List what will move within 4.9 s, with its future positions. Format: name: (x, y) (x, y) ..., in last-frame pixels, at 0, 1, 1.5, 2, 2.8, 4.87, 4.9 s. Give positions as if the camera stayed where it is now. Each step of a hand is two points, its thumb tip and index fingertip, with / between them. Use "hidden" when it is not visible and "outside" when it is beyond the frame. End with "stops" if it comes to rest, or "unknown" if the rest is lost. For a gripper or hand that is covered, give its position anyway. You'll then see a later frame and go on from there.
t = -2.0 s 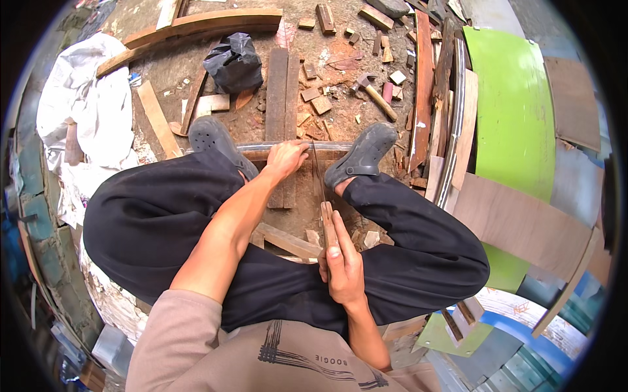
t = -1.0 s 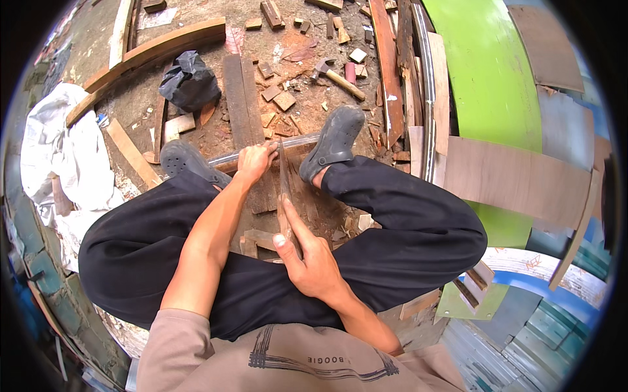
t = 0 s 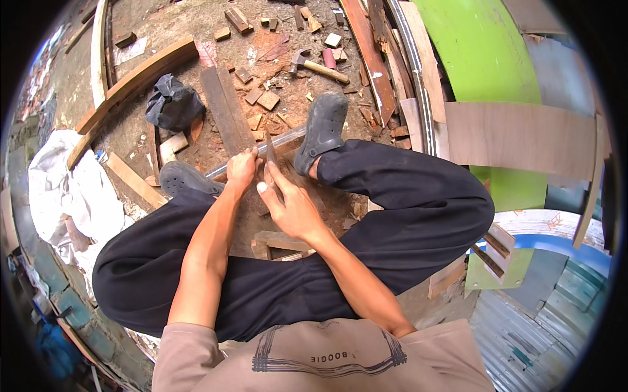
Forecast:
hand saw with wooden handle: (271, 165) (280, 183) (276, 171) (271, 159) (273, 159) (280, 180) (276, 172)
right hand: (261, 188)/(273, 168) (277, 226)/(285, 187) (275, 203)/(281, 175) (265, 188)/(277, 164) (266, 181)/(277, 156) (266, 209)/(279, 182) (264, 202)/(278, 177)

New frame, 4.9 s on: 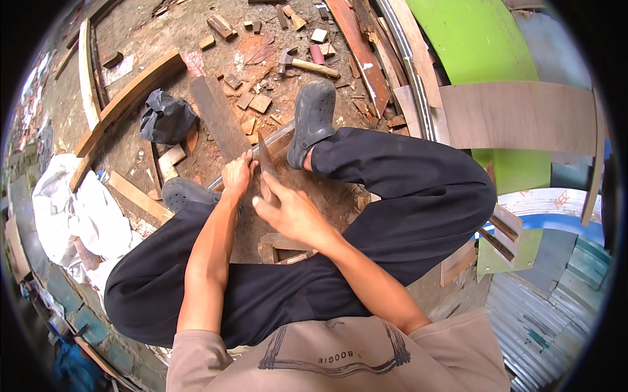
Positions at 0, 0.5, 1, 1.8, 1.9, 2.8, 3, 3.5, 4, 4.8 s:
hand saw with wooden handle: (268, 172) (260, 159) (262, 159) (269, 181) (261, 163) (266, 176) (266, 168) (262, 161) (273, 185) (279, 193)
right hand: (258, 203)/(270, 177) (256, 179)/(265, 158) (264, 174)/(271, 158) (275, 212)/(280, 177) (263, 188)/(272, 163) (266, 201)/(273, 172) (267, 196)/(274, 173) (258, 182)/(267, 161) (271, 218)/(281, 184) (278, 231)/(284, 193)

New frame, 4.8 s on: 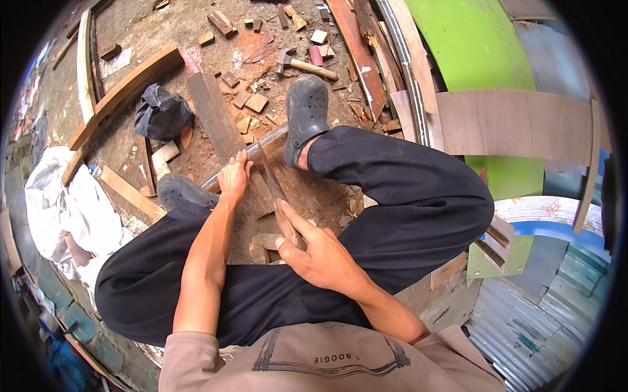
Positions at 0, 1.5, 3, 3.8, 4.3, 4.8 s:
hand saw with wooden handle: (279, 199) (270, 184) (274, 180) (272, 187) (266, 164) (268, 171)
right hand: (276, 237)/(283, 199) (270, 211)/(276, 185) (287, 212)/(285, 177) (280, 227)/(279, 182) (272, 201)/(273, 164) (274, 207)/(275, 170)

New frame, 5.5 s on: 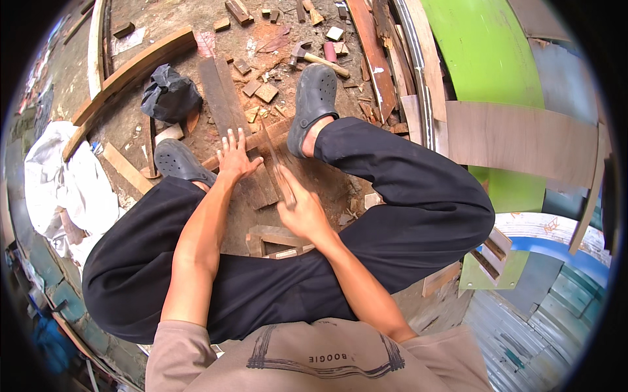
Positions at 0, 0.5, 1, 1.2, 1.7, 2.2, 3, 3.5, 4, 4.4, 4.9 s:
hand saw with wooden handle: (278, 167) (274, 156) (275, 159) (284, 182) (279, 173) (276, 154) (351, 202) (333, 195) (307, 194) (302, 198) (297, 206)
left hand: (261, 162)/(240, 129) (257, 171)/(247, 137) stops
right hand: (284, 205)/(284, 167) (278, 196)/(283, 159) (283, 200)/(282, 163) (289, 218)/(291, 174) (286, 216)/(285, 172) (283, 189)/(285, 149) (362, 261)/(370, 217) (347, 249)/(353, 209) (322, 240)/(325, 201) (316, 242)/(318, 204) (311, 252)/(313, 214)

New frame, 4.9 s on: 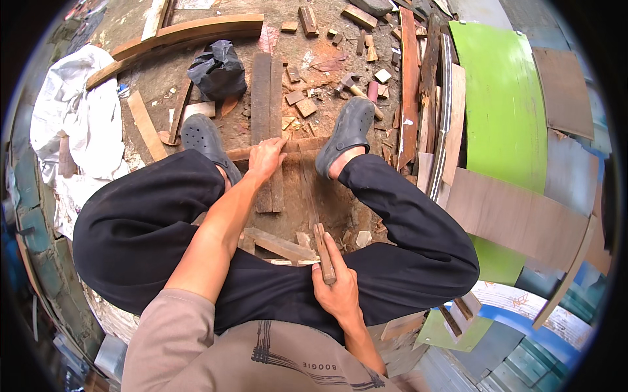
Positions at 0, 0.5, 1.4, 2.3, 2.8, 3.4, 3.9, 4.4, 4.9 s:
hand saw with wooden handle: (317, 221) (307, 180) (317, 175) (305, 189) (303, 168) (308, 204) (307, 189) (360, 201) (334, 184)
wooden bar with metal edge: (279, 149) (275, 148) (275, 144) (276, 146) (275, 146) (277, 146) (278, 145) (277, 131) (277, 135)
left hand: (284, 155)/(284, 141) (282, 152)/(281, 139) (278, 157)/(281, 138) (274, 151)/(276, 140) (271, 149)/(273, 138) (272, 147)/(275, 136) (276, 148)/(279, 141) (272, 132)/(272, 120) (277, 140)/(271, 126)
right hand: (317, 267)/(330, 233) (302, 215)/(316, 182) (321, 203)/(326, 178) (303, 221)/(316, 186) (299, 202)/(311, 171) (303, 238)/(316, 203) (305, 236)/(325, 195) (355, 249)/(372, 213) (332, 232)/(346, 196)

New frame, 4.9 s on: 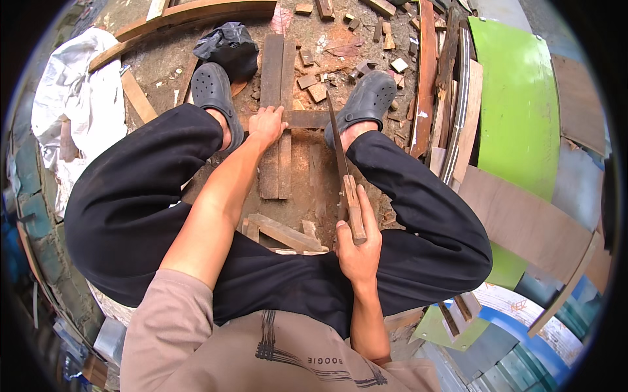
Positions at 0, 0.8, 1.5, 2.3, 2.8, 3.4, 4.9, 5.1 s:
hand saw with wooden handle: (345, 175) (329, 179) (343, 186) (315, 179) (312, 163) (315, 156) (311, 149) (311, 142)
left hand: (286, 125)/(281, 110) (287, 132)/(282, 112) (304, 154)/(310, 146) (302, 125)/(306, 115) (300, 124)/(302, 115) (297, 121)/(301, 113) stops
right hand: (341, 226)/(358, 189) (327, 225)/(344, 187) (339, 232)/(359, 197) (309, 222)/(326, 184) (302, 208)/(322, 170) (305, 200)/(323, 164) (297, 187)/(316, 153) (297, 185)/(314, 152)

